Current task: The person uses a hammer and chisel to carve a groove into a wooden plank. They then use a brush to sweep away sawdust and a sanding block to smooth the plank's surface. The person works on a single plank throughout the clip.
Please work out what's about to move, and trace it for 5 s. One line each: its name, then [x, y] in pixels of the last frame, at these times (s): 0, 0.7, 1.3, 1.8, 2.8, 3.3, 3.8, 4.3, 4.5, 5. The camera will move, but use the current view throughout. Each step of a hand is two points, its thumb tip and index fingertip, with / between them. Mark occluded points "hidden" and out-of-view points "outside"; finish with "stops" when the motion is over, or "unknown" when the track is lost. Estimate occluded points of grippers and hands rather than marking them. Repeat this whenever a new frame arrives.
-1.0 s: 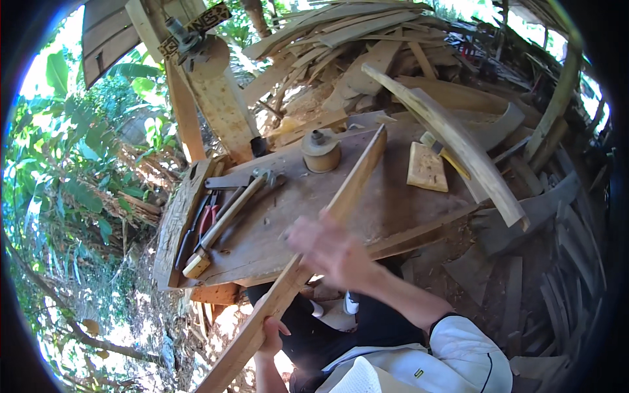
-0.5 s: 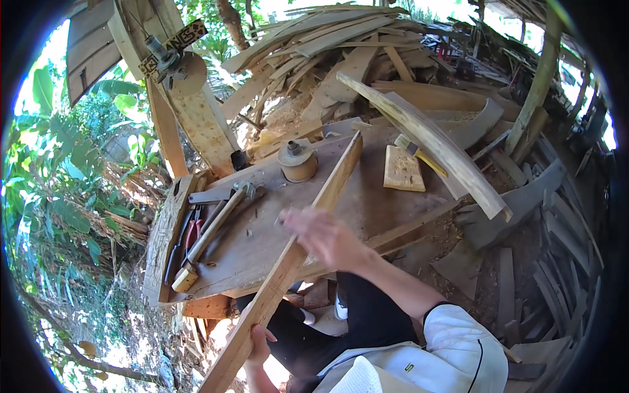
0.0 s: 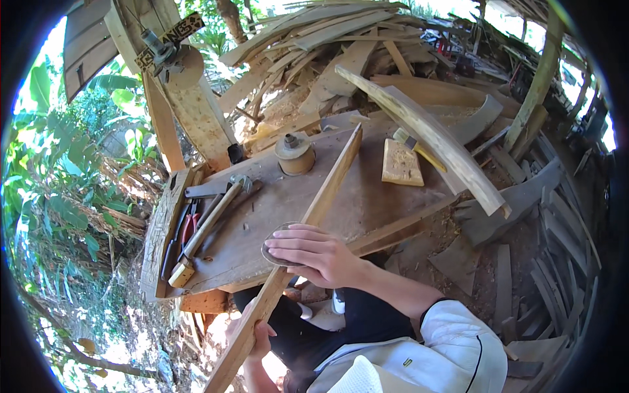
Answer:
long flat wooden plank: [281, 274] [292, 269] [293, 265] [271, 265] [283, 256] [278, 258] [281, 253] [269, 267] [263, 265] [263, 274]
small round sanding pad: [278, 246] [318, 184] [332, 177] [321, 194] [302, 223] [234, 326] [257, 287] [318, 200] [302, 214] [314, 198]
left hand: [261, 322]/[254, 301] [261, 336]/[254, 322] [245, 342]/[246, 329] [222, 340]/[225, 343] [213, 355]/[226, 338] [207, 363]/[210, 346] [227, 331]/[239, 322] [210, 332]/[218, 325] [209, 328]/[212, 323] [190, 348]/[196, 321]
right hand: [295, 246]/[284, 230] [319, 207]/[311, 197] [339, 189]/[329, 184] [316, 192]/[307, 181] [308, 237]/[303, 228] [250, 335]/[235, 326] [274, 297]/[260, 285] [319, 213]/[317, 201] [314, 220]/[311, 206] [325, 213]/[319, 203]

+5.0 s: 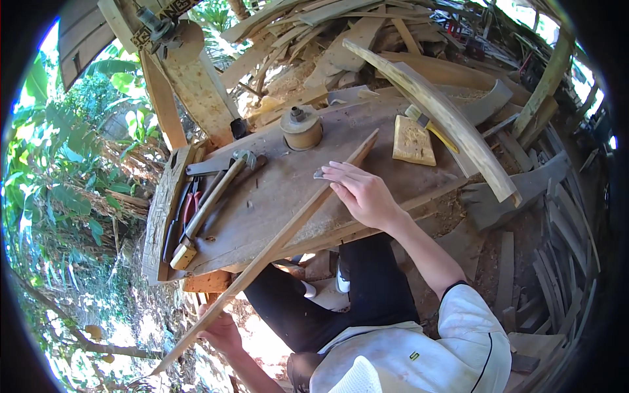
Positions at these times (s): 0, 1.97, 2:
long flat wooden plank: [267, 253] [282, 257] [282, 256]
small round sanding pad: [321, 175] [221, 317] [224, 313]
left hand: [193, 333]/[199, 303] [206, 332]/[219, 301] [205, 331]/[218, 300]
right hand: [333, 190]/[327, 179] [241, 317]/[225, 304] [244, 315]/[229, 303]

